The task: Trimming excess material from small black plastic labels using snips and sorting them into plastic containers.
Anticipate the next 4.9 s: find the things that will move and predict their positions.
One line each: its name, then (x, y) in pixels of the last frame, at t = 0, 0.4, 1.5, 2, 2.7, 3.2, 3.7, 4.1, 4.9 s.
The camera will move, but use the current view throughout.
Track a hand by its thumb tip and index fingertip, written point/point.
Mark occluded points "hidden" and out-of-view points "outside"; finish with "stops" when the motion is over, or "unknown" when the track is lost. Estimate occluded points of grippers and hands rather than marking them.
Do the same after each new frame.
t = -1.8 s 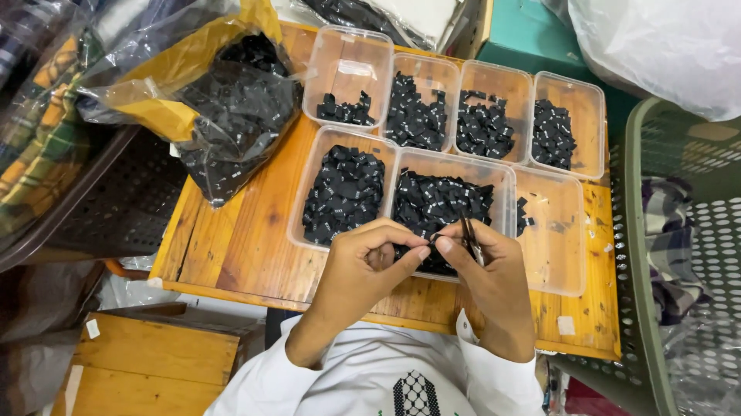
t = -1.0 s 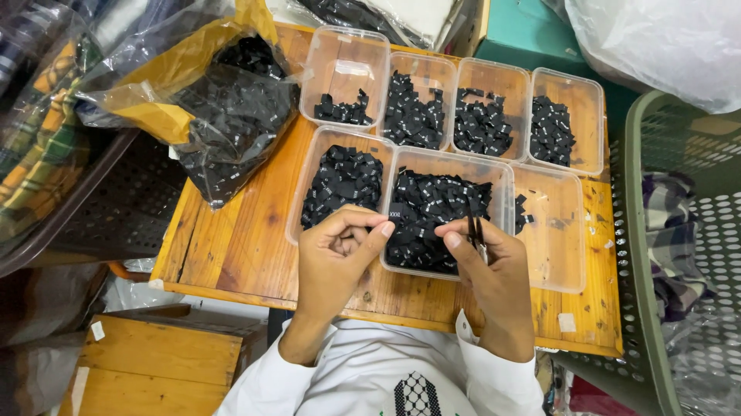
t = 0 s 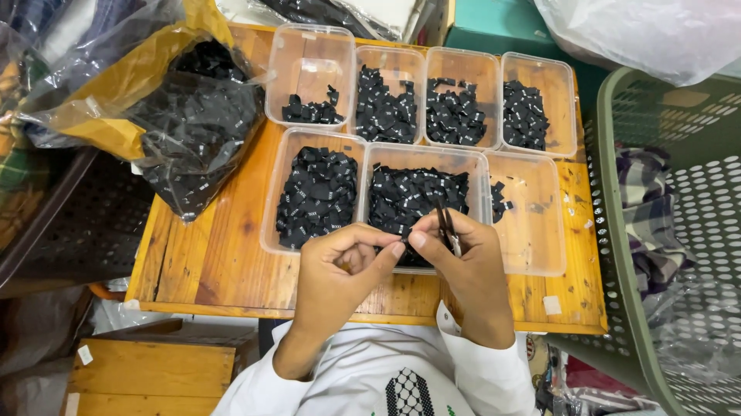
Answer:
black thread snips: (448, 232) (434, 232) (451, 229) (450, 228) (451, 227) (450, 228) (448, 229) (453, 225) (468, 198)
small black label: (405, 239) (396, 237) (422, 236) (422, 234) (423, 232) (425, 233) (424, 233) (425, 231) (311, 192)
left hand: (400, 250)/(398, 239) (394, 247)/(392, 239) (421, 246)/(419, 243) (420, 241)/(418, 241) (418, 238)/(417, 240) (420, 241)/(418, 240) (422, 240)/(420, 238) (422, 239)/(421, 236) (304, 201)/(303, 192)
right hand: (409, 233)/(411, 230) (435, 225)/(410, 216) (444, 226)/(445, 245) (444, 224)/(447, 244) (445, 221)/(445, 238) (445, 224)/(446, 240) (443, 227)/(445, 243) (447, 215)/(443, 236) (470, 188)/(450, 194)

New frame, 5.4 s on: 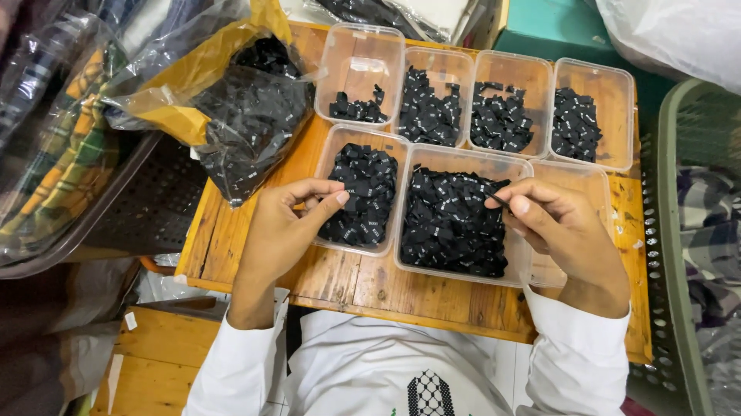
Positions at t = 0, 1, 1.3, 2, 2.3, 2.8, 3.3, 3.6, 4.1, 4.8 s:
black thread snips: (508, 207) (520, 194) (520, 188) (519, 186) (520, 183) (531, 178) (532, 179) (532, 179) (526, 183) (527, 182)
left hand: (343, 197)/(345, 189) (281, 240)/(290, 278) (284, 239)/(292, 278) (286, 237)/(295, 274) (282, 236)/(291, 274) (280, 238)/(290, 273) (285, 240)/(293, 276) (286, 240)/(294, 275) (288, 236)/(294, 276) (434, 377)/(433, 376)
right hand: (514, 198)/(493, 203) (500, 193)/(499, 173) (501, 187)/(502, 166) (498, 189)/(505, 166) (500, 186)/(505, 166) (513, 175)/(518, 157) (512, 176)/(518, 157) (514, 175)/(517, 158) (507, 179)/(512, 164) (506, 179)/(512, 166)

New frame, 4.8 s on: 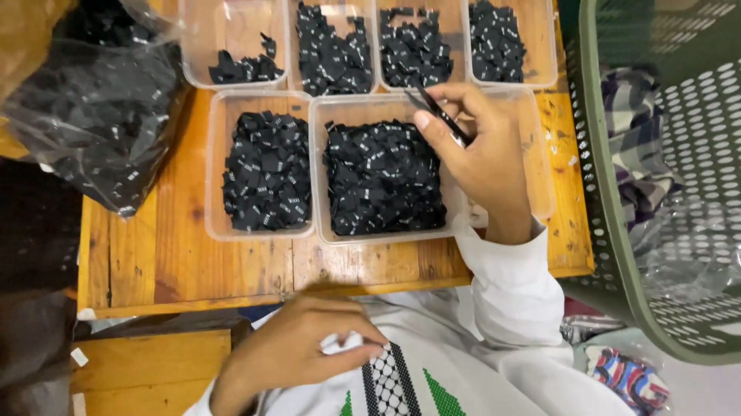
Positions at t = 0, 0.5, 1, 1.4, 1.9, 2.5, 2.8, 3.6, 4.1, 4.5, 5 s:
black thread snips: (442, 117) (441, 121) (440, 119) (442, 117) (450, 114) (453, 122) (439, 137) (437, 137) (444, 120) (437, 139) (430, 148)
small black label: hidden hidden hidden hidden hidden (403, 130) (398, 133) (395, 143) (391, 134) (396, 145) (390, 146)
left hand: (380, 348)/(381, 346) (355, 201)/(353, 192) (350, 154)/(358, 151) (367, 149)/(371, 150) (384, 138)/(388, 143) (389, 134)/(406, 145) (384, 131)/(396, 147) (387, 146)/(397, 107) (386, 137)/(395, 96) (386, 144)/(397, 108) (386, 152)/(379, 155)
right hand: (419, 118)/(424, 101) (423, 121)/(430, 99) (423, 121)/(430, 99) (425, 120)/(432, 97) (432, 115)/(440, 91) (430, 126)/(422, 114) (406, 143)/(406, 130) (406, 139)/(405, 139) (423, 121)/(412, 120) (406, 140)/(409, 146) (399, 146)/(407, 159)

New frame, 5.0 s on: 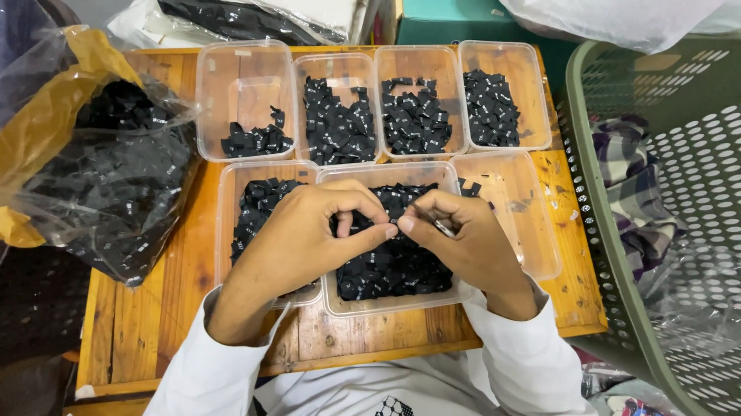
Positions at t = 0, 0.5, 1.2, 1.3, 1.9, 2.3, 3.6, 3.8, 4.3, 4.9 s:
black thread snips: (434, 222) (430, 220) (435, 206) (438, 199) (441, 208) (451, 202) (439, 216) (458, 198) (462, 196) (463, 196)
small black label: (395, 223) (394, 228) (392, 216) (390, 214) (392, 212) (394, 210) (394, 226) (379, 231) hidden hidden
left hand: (392, 233)/(385, 235) (388, 234)/(386, 241) (383, 226)/(384, 232) (380, 222)/(383, 226) (381, 220)/(382, 225) (384, 217)/(388, 222) (391, 234)/(387, 236) (371, 235)/(371, 234) (383, 235)/(387, 217) (377, 222)/(379, 220)
right hand: (404, 221)/(412, 232) (398, 222)/(398, 224) (414, 205)/(412, 219) (420, 197)/(406, 206) (408, 211)/(411, 225) (419, 203)/(404, 191) (404, 219)/(405, 224) (423, 198)/(418, 196) (429, 188)/(426, 187) (429, 185)/(425, 181)

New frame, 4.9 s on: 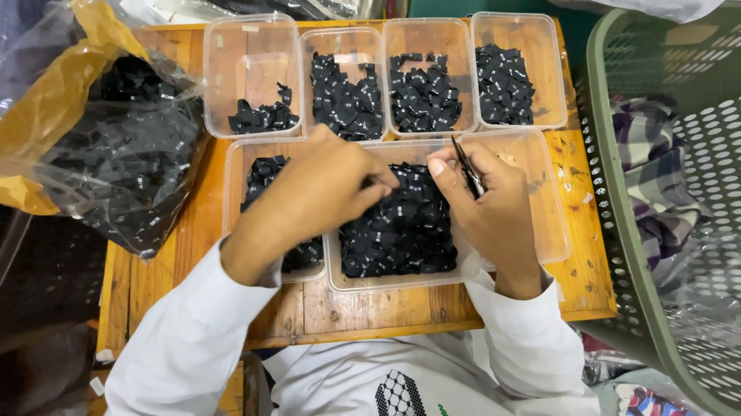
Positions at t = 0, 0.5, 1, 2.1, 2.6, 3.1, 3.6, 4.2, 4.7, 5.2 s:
black thread snips: (469, 170) (469, 168) (470, 168) (457, 173) (468, 171) (464, 178) (461, 181) (453, 182) (482, 169) (463, 183)
small black label: hidden hidden hidden (413, 189) (411, 172) (418, 183) (417, 186) (415, 188) (437, 158) (412, 170)
left hand: (381, 197)/(384, 196) (373, 212)/(387, 200) (397, 210)/(394, 210) (401, 194)/(413, 165) (405, 182)/(403, 153) (386, 183)/(402, 162) (392, 197)/(415, 187) (406, 206)/(408, 189) (408, 206)/(406, 197) (399, 184)/(397, 176)
right hand: (434, 158)/(429, 154) (434, 160)/(430, 157) (436, 160)/(433, 158) (422, 177)/(423, 185) (431, 170)/(423, 167) (425, 183)/(427, 193) (421, 188)/(421, 192) (421, 186)/(422, 202) (447, 158)/(443, 177) (427, 178)/(423, 182)

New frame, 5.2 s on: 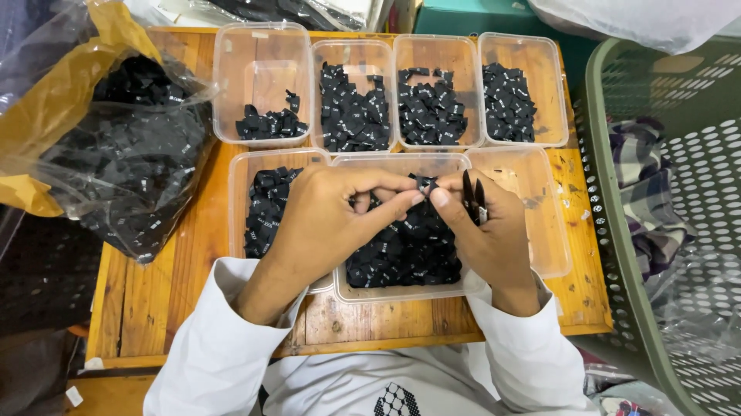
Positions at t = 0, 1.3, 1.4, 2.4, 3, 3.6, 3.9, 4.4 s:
black thread snips: (475, 199) (476, 199) (476, 199) (468, 203) (473, 197) (472, 200) (465, 200) (454, 218)
small black label: (426, 185) (426, 200) (427, 198) (427, 196) (420, 200) (421, 204) (418, 184) (436, 186)
left hand: (414, 198)/(412, 190) (419, 209)/(414, 203) (419, 207)/(414, 203) (419, 204)/(423, 190) (411, 201)/(412, 201) (418, 211)/(417, 205) (415, 194)/(412, 194) (432, 193)/(432, 195)
right hand: (439, 193)/(435, 196) (434, 197)/(432, 198) (439, 193)/(432, 194) (424, 210)/(428, 211) (430, 207)/(427, 207) (425, 211)/(428, 212) (481, 181)/(433, 182) (472, 218)/(432, 201)

